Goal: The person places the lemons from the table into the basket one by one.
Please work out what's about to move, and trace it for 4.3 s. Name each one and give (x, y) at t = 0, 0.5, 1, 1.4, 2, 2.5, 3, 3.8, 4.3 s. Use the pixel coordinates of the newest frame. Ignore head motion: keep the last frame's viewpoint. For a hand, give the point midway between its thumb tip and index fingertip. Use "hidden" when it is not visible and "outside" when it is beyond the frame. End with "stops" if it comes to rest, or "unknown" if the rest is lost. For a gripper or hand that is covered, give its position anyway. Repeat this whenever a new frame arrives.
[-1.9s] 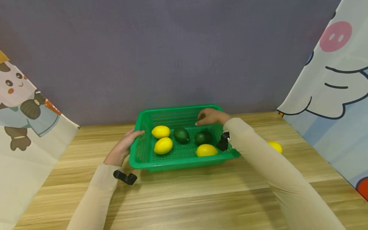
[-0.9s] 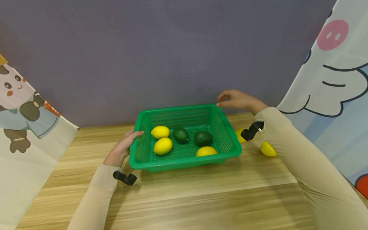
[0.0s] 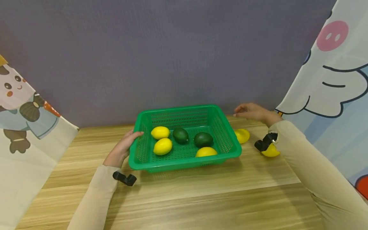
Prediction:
yellow lemon: (242, 135) (242, 135) (242, 135) (242, 136) (241, 137) (241, 137) (241, 134) (241, 116) (235, 110)
right hand: (237, 114) (239, 123) (239, 129) (239, 133) (236, 137) (235, 138) (236, 135) (238, 117) (231, 111)

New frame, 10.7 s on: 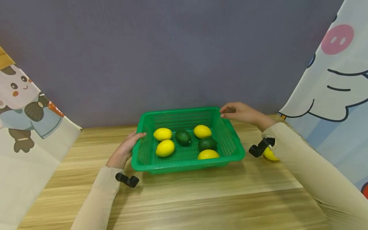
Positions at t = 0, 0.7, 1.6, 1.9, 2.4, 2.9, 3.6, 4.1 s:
right hand: (222, 114) (247, 123) (268, 133) (269, 139) (267, 148) (266, 153) stops

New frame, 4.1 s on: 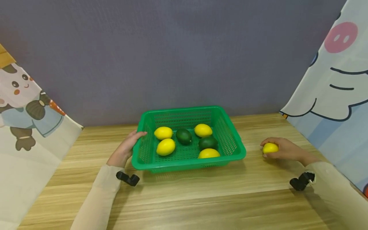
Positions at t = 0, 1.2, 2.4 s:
yellow lemon: (271, 149) (264, 131) (239, 116)
right hand: (265, 152) (259, 134) (234, 122)

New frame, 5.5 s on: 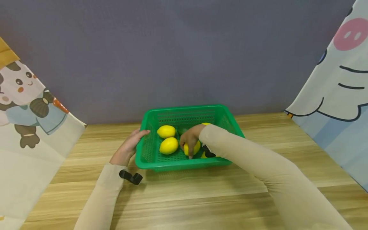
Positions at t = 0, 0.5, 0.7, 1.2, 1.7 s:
right hand: (188, 157) (190, 157) (189, 155) (187, 146) (195, 132)

